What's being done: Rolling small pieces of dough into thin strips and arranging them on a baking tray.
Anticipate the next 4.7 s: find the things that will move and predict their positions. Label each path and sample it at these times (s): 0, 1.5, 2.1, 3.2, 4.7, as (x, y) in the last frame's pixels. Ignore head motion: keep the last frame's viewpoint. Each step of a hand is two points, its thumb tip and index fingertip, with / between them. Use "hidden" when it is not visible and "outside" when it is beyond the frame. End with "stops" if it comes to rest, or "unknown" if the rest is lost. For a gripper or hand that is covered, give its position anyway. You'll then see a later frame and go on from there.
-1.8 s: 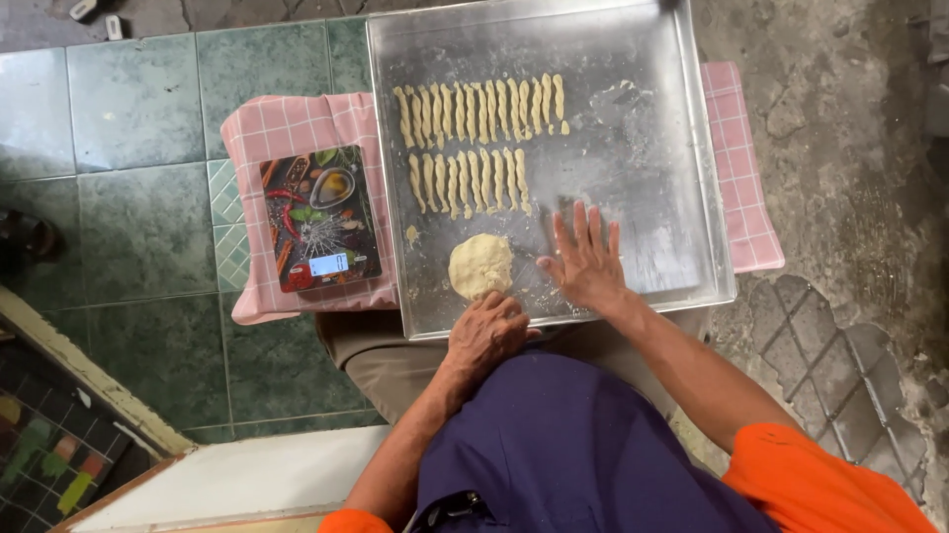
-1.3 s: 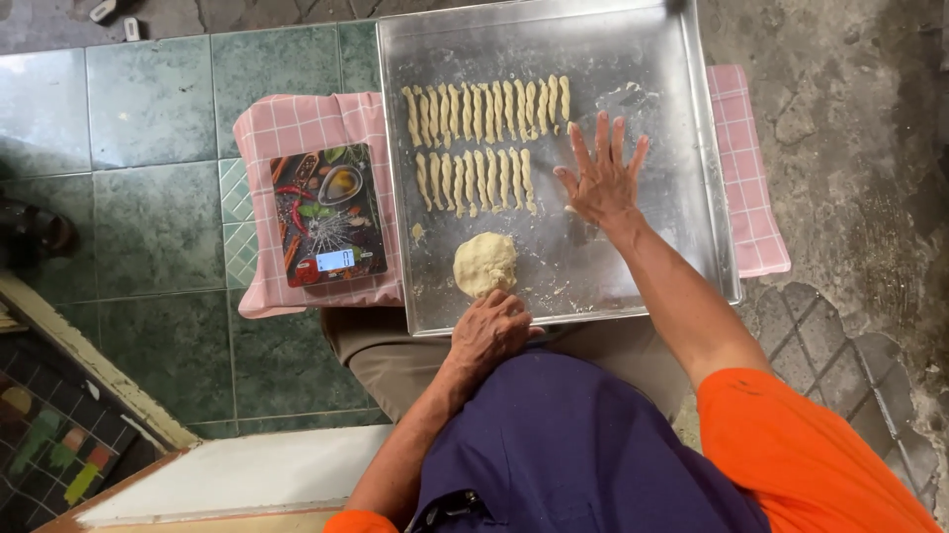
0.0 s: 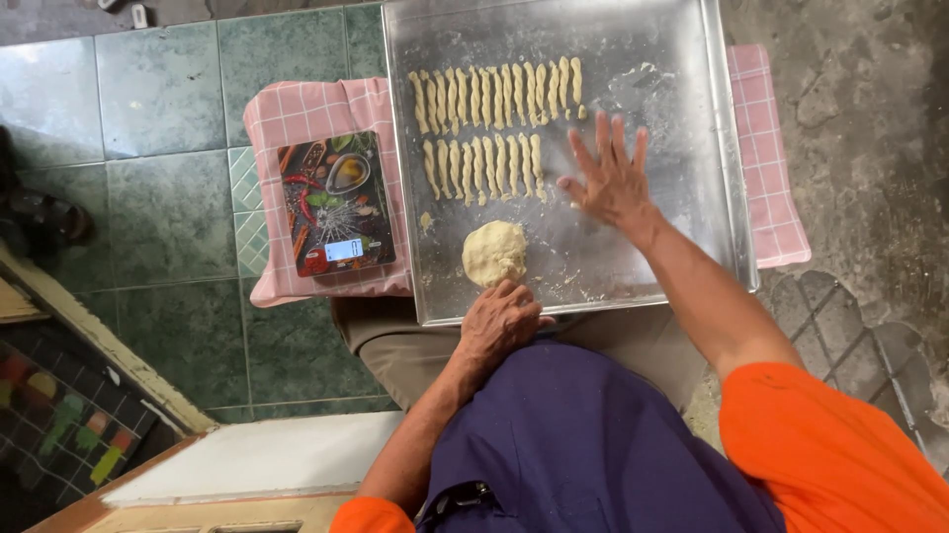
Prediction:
thin dough strip: (575, 206) (570, 214) (632, 249) (571, 211) (595, 177)
right hand: (557, 179)/(570, 128) (549, 188)/(554, 132) (534, 248)/(537, 192) (552, 161)/(560, 119) (597, 130)/(618, 87)

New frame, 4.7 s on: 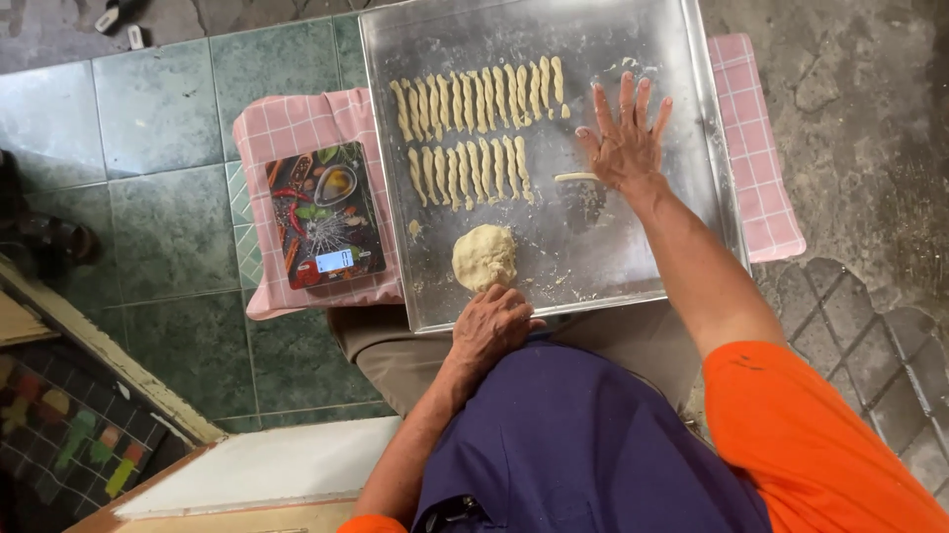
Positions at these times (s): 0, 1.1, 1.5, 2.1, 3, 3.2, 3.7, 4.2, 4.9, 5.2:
thin dough strip: (580, 176) (599, 186) (638, 189) (624, 212) (590, 198) (591, 196) (588, 198) (588, 198) (575, 196) (556, 231)
left hand: (544, 323)/(526, 314) (544, 323)/(524, 317) (544, 323)/(524, 315) (544, 321)/(523, 319) (546, 322)/(524, 319) (546, 321)/(525, 317) (530, 309)/(523, 302) (504, 277)/(503, 271) (506, 270)/(506, 259) (530, 215)/(550, 202)
right hand: (579, 129)/(598, 84) (648, 109)/(641, 90) (532, 142)/(544, 97) (523, 192)/(533, 143) (632, 203)/(630, 201) (657, 207)/(641, 203) (529, 257)/(520, 247) (513, 266)/(508, 259) (590, 197)/(595, 196) (567, 221)/(566, 215)

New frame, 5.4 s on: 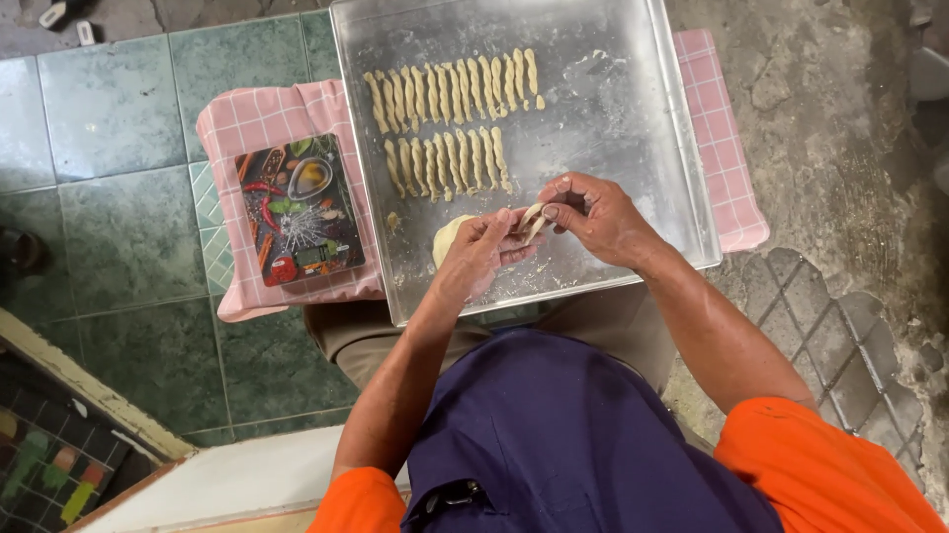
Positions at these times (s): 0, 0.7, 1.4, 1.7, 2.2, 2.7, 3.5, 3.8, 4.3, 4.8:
thin dough strip: (532, 222) (519, 240) (515, 259) (516, 261) (520, 268) (516, 265) stops
left hand: (509, 211)/(535, 212) (512, 243)/(515, 238) (517, 261)/(516, 255) (508, 261)/(511, 258) (513, 271)/(515, 266) (502, 274)/(509, 259) (496, 278)/(497, 263) (493, 272)/(490, 259) (499, 277)/(500, 263) (502, 284)/(498, 262)
right hand: (545, 208)/(540, 200) (534, 244)/(527, 233) (526, 259)/(525, 252) (524, 262)/(522, 252) (530, 266)/(530, 260) (528, 268)/(529, 257) (533, 265)/(531, 256) (530, 263)/(527, 258) (533, 267)/(531, 262) (526, 263)/(523, 259)

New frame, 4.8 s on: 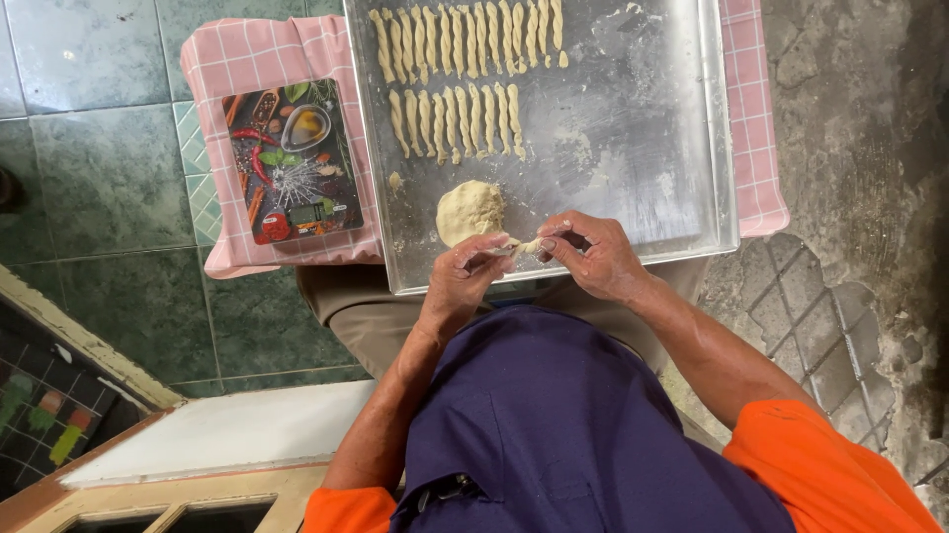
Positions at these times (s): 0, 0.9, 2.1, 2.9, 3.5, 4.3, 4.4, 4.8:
thin dough strip: (525, 246) (521, 252) (510, 252) (522, 217) (521, 211) (529, 204) (529, 199) (542, 153)
left hand: (511, 261)/(508, 236) (498, 254)/(500, 243) (497, 251)/(494, 236) (500, 231)/(497, 214) (506, 228)/(495, 206) (507, 216)/(505, 205) (509, 214)/(504, 201) (537, 181)/(531, 175)
right hand: (539, 240)/(535, 236) (539, 237)/(549, 264) (522, 240)/(522, 256) (542, 198)/(541, 197) (543, 196)/(543, 198) (548, 194)/(543, 185) (549, 185)/(544, 180) (549, 127)/(549, 127)

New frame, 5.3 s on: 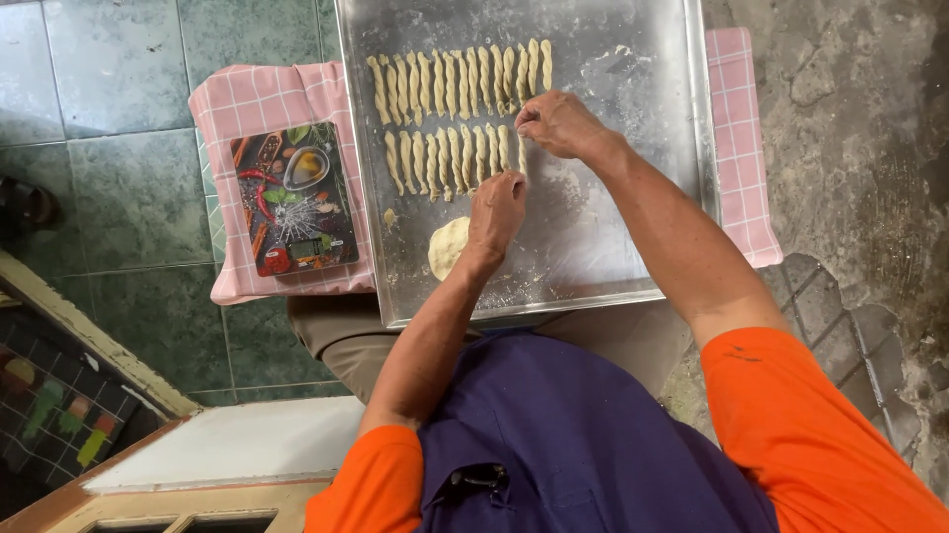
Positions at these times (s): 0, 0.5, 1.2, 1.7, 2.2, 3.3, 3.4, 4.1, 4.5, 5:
left hand: (517, 184)/(521, 202) (516, 191)/(519, 185) (541, 214)/(519, 178) (540, 218)/(520, 176) (540, 217)/(520, 177) (541, 222)/(520, 185) (543, 227)/(522, 188) (503, 244)/(490, 223) (466, 266)/(458, 251) (464, 267)/(458, 252)
right hand: (522, 131)/(519, 135) (517, 123)/(515, 127) (512, 125)/(512, 115) (516, 115)/(508, 115) (514, 115)/(511, 116) (543, 186)/(525, 180) (545, 188)/(527, 182) (547, 209)/(521, 197) (545, 162)/(530, 158) (538, 123)/(519, 116)

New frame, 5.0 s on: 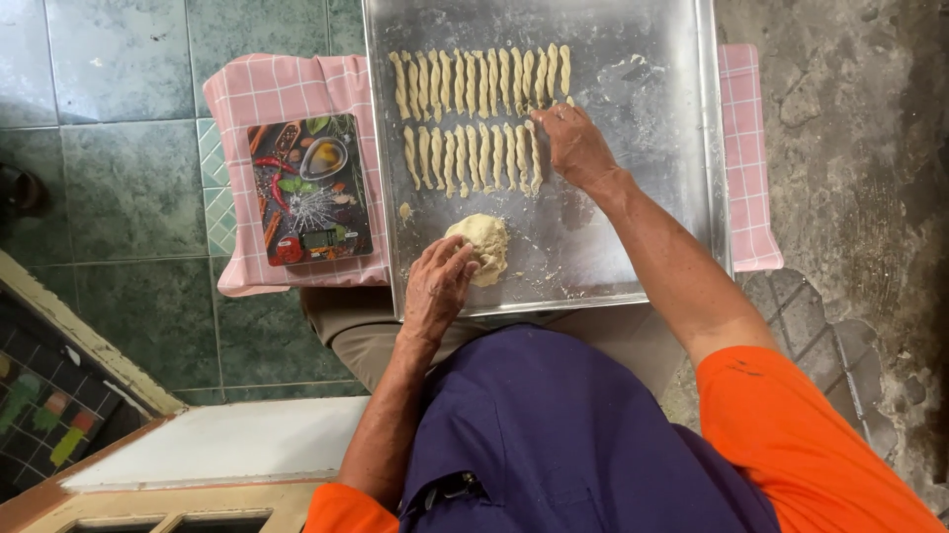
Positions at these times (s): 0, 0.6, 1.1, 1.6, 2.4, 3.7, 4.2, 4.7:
small dough lump: hidden hidden hidden hidden hidden hidden (534, 259) (515, 263)
left hand: (477, 264)/(471, 249) (474, 264)/(468, 249) (473, 265)/(470, 249) (473, 267)/(470, 249) (483, 266)/(479, 242) (478, 267)/(484, 242) (503, 273)/(495, 242) (510, 263)/(514, 257)
right hand: (552, 126)/(534, 119) (551, 131)/(536, 128) (560, 139)/(524, 123) (566, 135)/(527, 118) (532, 189)/(528, 189) (500, 264)/(501, 259) (538, 254)/(538, 240) (512, 266)/(513, 254)

